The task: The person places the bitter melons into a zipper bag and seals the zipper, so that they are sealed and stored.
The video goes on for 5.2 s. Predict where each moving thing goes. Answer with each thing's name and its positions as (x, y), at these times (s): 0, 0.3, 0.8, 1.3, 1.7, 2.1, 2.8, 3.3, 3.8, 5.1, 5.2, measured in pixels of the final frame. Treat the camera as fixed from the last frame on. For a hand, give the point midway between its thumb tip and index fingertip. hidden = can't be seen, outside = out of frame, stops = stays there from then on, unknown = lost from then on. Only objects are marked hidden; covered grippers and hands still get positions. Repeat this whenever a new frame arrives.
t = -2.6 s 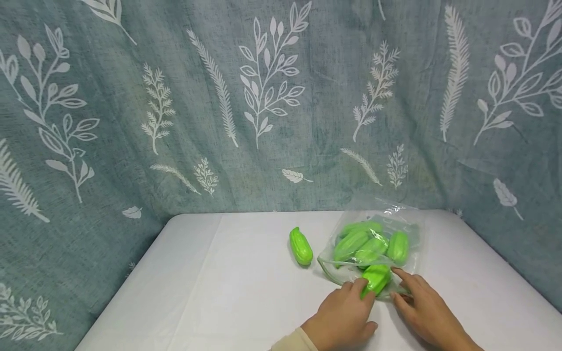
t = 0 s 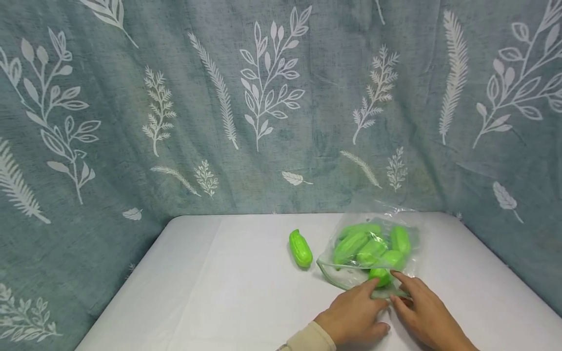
left hand: (393, 308) (395, 307) (392, 304) (357, 271) (333, 257) (313, 248) (303, 246) (309, 244) (312, 245) (302, 246) (301, 247)

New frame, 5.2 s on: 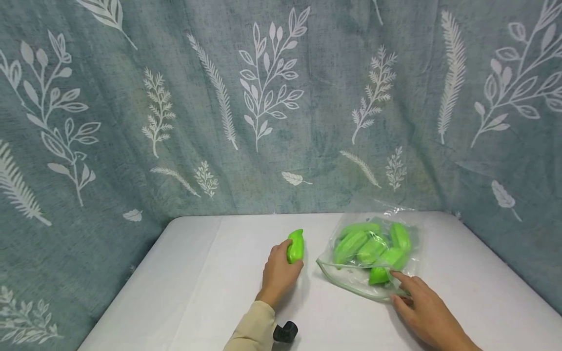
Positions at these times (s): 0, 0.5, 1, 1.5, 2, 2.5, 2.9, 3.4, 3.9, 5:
green bitter melon: (296, 247) (301, 251) (303, 254) (302, 258) (308, 262) (324, 275) (330, 282) (338, 282) stops
left hand: (301, 247) (305, 248) (306, 252) (304, 258) (308, 261) (321, 273) (325, 280) (336, 282) (338, 282) (342, 281)

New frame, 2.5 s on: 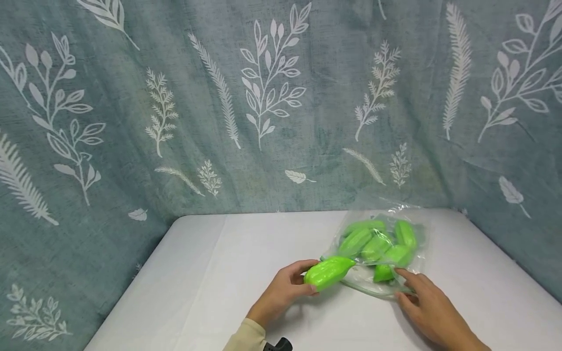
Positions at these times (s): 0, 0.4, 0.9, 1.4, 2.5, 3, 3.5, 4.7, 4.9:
green bitter melon: (328, 273) (333, 280) (341, 280) (342, 280) (344, 278) (348, 274) (349, 274) (353, 268) (356, 267)
left hand: (324, 271) (328, 278) (340, 280) (341, 280) (345, 280) (350, 275) (350, 276) (357, 290) (359, 289)

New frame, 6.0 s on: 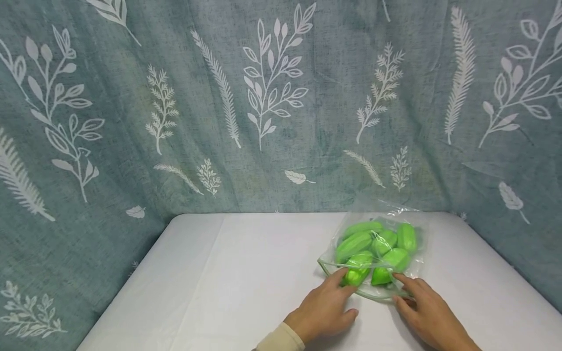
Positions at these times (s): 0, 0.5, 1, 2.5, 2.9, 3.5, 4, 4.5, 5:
left hand: (360, 294) (361, 297) (364, 301) (370, 297) (371, 300) (366, 301) (363, 300) (365, 299) (374, 300)
right hand: (394, 284) (394, 284) (394, 283) (396, 285) (402, 294) (409, 296) (411, 297) (414, 303) (415, 307)

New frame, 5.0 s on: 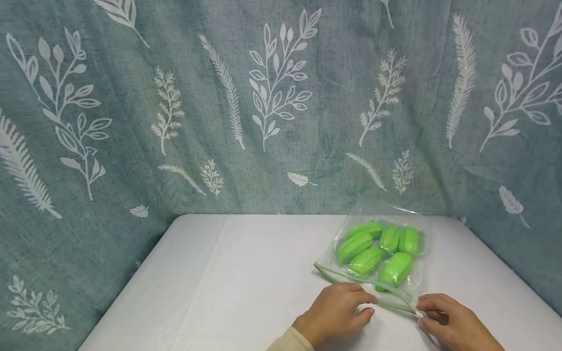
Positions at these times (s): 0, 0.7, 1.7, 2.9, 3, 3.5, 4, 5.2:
left hand: (377, 301) (395, 298) (406, 295) (411, 302) (413, 303) (416, 302) (419, 302) (407, 296)

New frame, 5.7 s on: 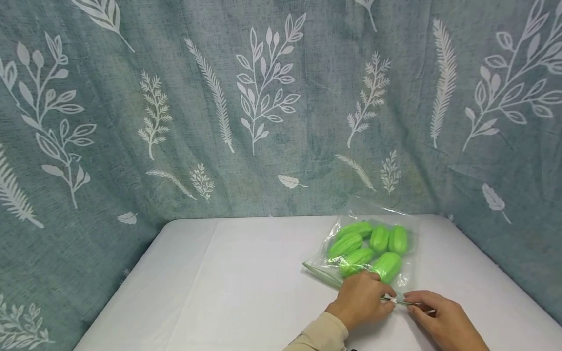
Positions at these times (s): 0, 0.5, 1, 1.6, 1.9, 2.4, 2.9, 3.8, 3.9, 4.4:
left hand: (397, 294) (396, 293) (388, 289) (386, 288) (386, 287) (381, 286) (374, 282) (363, 277) stops

